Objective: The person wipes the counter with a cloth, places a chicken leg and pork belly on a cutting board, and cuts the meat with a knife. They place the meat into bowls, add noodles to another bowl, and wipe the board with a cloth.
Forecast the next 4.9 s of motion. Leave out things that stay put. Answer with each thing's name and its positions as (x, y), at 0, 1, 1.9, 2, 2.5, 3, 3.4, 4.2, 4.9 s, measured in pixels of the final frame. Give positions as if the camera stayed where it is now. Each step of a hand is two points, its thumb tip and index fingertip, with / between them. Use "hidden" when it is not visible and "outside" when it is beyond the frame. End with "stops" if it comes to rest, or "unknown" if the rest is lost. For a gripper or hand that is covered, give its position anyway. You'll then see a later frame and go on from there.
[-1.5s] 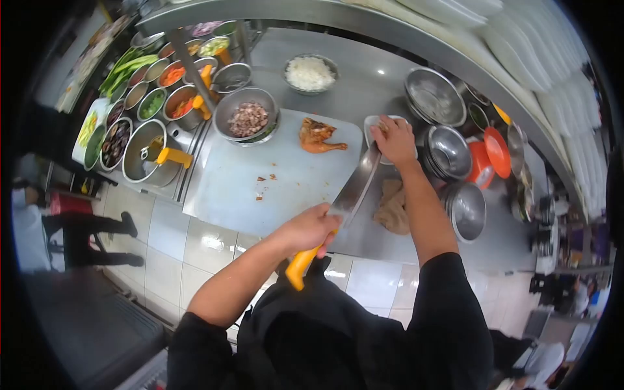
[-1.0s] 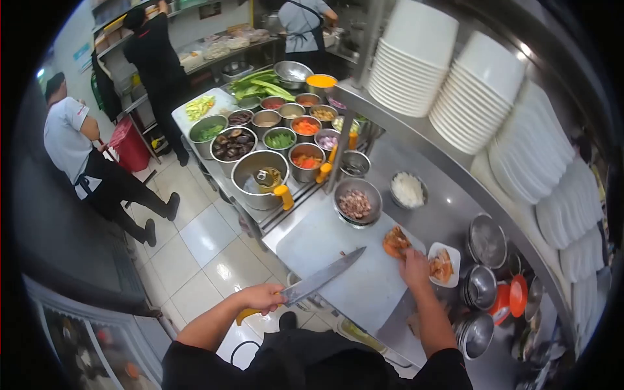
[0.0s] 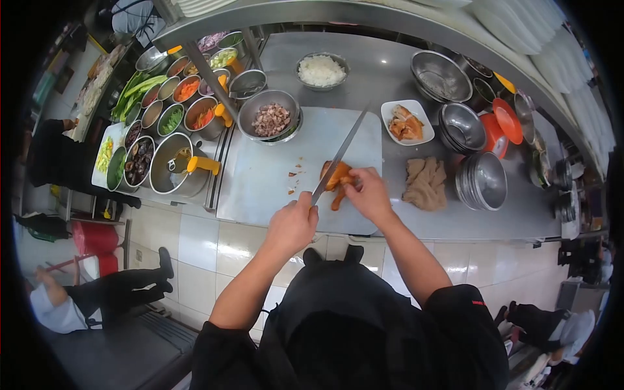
large knife with yellow handle: (329, 173) (311, 188) (313, 183) (294, 198) (286, 260) (360, 204) (300, 231) hidden hidden
roasted chicken leg: (337, 179) (325, 192) (325, 192) (325, 192) (313, 200) (391, 131) (404, 121) (408, 125) (403, 168)
white square bowl: (407, 123) (407, 123) (407, 123) (407, 123) (407, 123) (407, 123) (407, 123) (407, 123) (403, 165)
left hand: (313, 210)/(306, 202) (296, 213)/(290, 211) (289, 229)/(281, 229) (273, 248)/(266, 250) (283, 281)/(281, 285) (359, 217)/(357, 220) (290, 263)/(288, 262) (166, 221)/(164, 223) (310, 203)/(319, 189)
right hand: (347, 185)/(351, 171) (308, 134)/(318, 140) (341, 205)/(351, 204) (342, 205)/(351, 197) (311, 205)/(303, 183) (381, 129)/(387, 120) (408, 114)/(424, 100) (422, 135)/(416, 136) (420, 186)/(415, 179)

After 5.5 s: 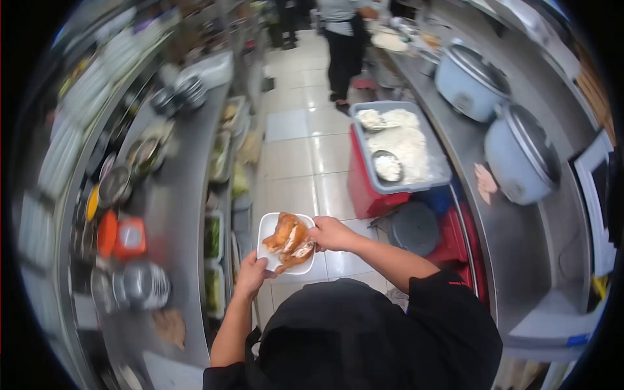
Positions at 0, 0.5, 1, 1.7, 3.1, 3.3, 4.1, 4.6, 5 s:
roasted chicken leg: (287, 239) (366, 101) (394, 64) (404, 54) hidden hidden hidden hidden hidden
white square bowl: (287, 244) (365, 100) (394, 63) (403, 55) hidden hidden hidden hidden hidden
brown cloth: (170, 327) hidden hidden hidden (155, 333) (145, 343) (169, 378) (161, 385) outside
left hand: (265, 259)/(271, 251) (343, 106)/(347, 109) (384, 66)/(384, 69) (380, 67)/(378, 69) (255, 382)/(259, 377) (235, 382)/(243, 374) outside/(218, 389) outside outside
right hand: (309, 229)/(311, 233) (399, 162)/(402, 166) (431, 130)/(447, 121) (431, 131)/(446, 120) (156, 347)/(143, 332) (147, 354)/(133, 347) (166, 384)/(153, 384) (166, 389)/outside outside

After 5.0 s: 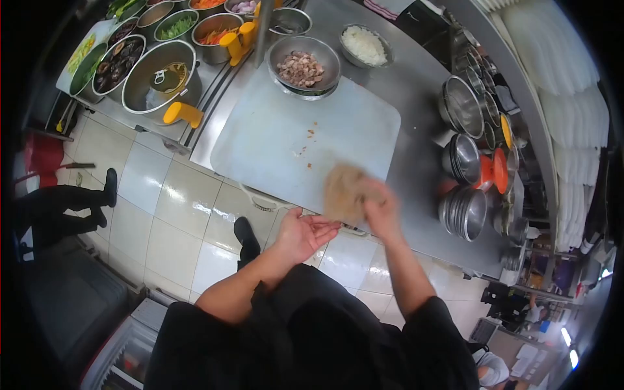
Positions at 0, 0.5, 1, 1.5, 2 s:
brown cloth: (345, 193) (286, 168) (299, 202) (419, 191) hidden
left hand: (303, 208)/(328, 216) (277, 196)/(301, 202) (299, 204)/(313, 214) (196, 172)/(204, 182) (126, 75)/(132, 57)
right hand: (365, 201)/(361, 183) (292, 180)/(287, 168) (316, 206)/(314, 192) (414, 197)/(427, 189) (395, 180)/(413, 173)

